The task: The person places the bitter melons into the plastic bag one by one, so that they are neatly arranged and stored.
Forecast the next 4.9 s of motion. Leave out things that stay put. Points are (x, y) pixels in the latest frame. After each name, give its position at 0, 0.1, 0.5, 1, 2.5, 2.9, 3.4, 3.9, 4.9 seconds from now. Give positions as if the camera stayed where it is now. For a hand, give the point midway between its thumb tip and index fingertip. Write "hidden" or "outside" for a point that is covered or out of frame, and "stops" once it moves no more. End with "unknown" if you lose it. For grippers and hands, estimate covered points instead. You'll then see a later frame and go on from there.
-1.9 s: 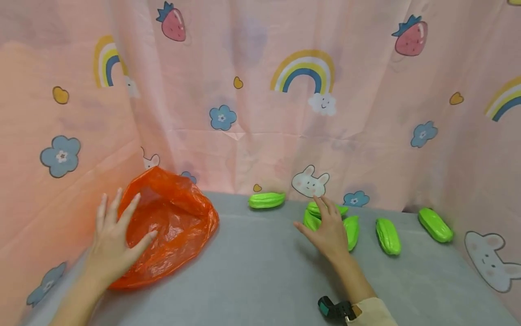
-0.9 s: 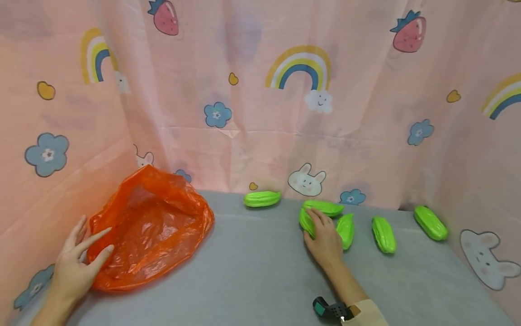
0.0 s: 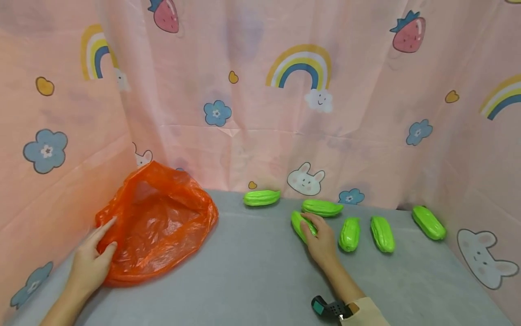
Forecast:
orange plastic bag: (156, 225) (158, 224) (175, 219) (188, 213) stops
green bitter melon: (303, 226) (303, 226) (303, 226) (304, 226) (301, 224) (301, 223) (294, 219) (270, 206) (228, 197)
left hand: (125, 226) (127, 225) (144, 217) (157, 206) (162, 214) stops
right hand: (308, 217) (306, 218) (304, 222) (306, 222) (309, 214) (305, 218) (299, 212) (275, 201) (233, 192)

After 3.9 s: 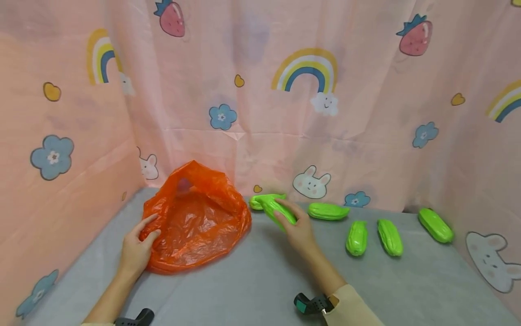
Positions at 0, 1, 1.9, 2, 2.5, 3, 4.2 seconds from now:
green bitter melon: (278, 211) (235, 202) (229, 215) (228, 215) (227, 216) (227, 218) (225, 222)
right hand: (282, 205) (239, 196) (234, 208) (233, 208) (232, 211) (231, 212) (247, 195)

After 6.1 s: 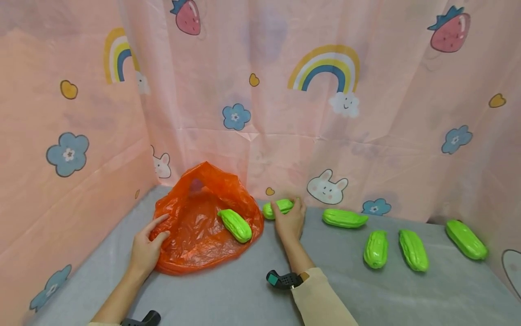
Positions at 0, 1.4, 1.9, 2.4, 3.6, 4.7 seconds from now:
green bitter melon: (279, 208) (285, 210) (281, 200) (268, 187) (234, 200) (221, 213)
right hand: (289, 200) (299, 203) (290, 195) (275, 180) (239, 193) (225, 210)

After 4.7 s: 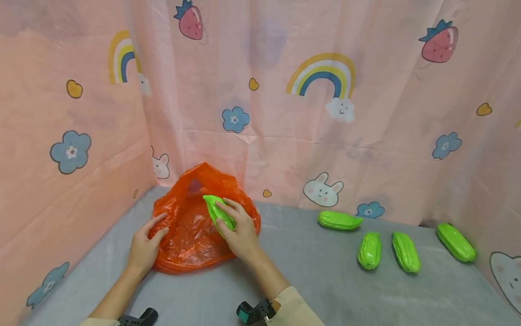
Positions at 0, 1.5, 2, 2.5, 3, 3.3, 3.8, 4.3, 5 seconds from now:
green bitter melon: (219, 213) (219, 224) (218, 226) (216, 231) (215, 232) (216, 229) (216, 230) stops
right hand: (224, 210) (224, 218) (222, 219) (218, 225) (219, 225) (221, 223) (220, 222) (232, 215) (280, 217)

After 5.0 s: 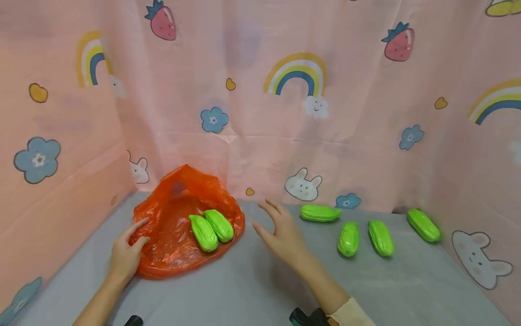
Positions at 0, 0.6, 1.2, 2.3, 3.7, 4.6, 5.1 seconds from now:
left hand: (157, 225) (159, 226) (156, 226) (158, 224) (160, 224) (162, 221) (155, 210)
right hand: (263, 213) (322, 212) (341, 213) (355, 225) (350, 224) stops

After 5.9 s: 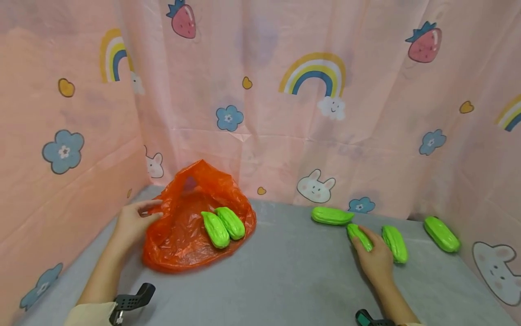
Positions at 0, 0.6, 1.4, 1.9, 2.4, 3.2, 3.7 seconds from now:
green bitter melon: (360, 239) (357, 226) (295, 203) (268, 197) (242, 194) (215, 211) (202, 225)
right hand: (363, 231) (361, 220) (304, 190) (279, 185) (252, 181) (220, 203) (208, 211)

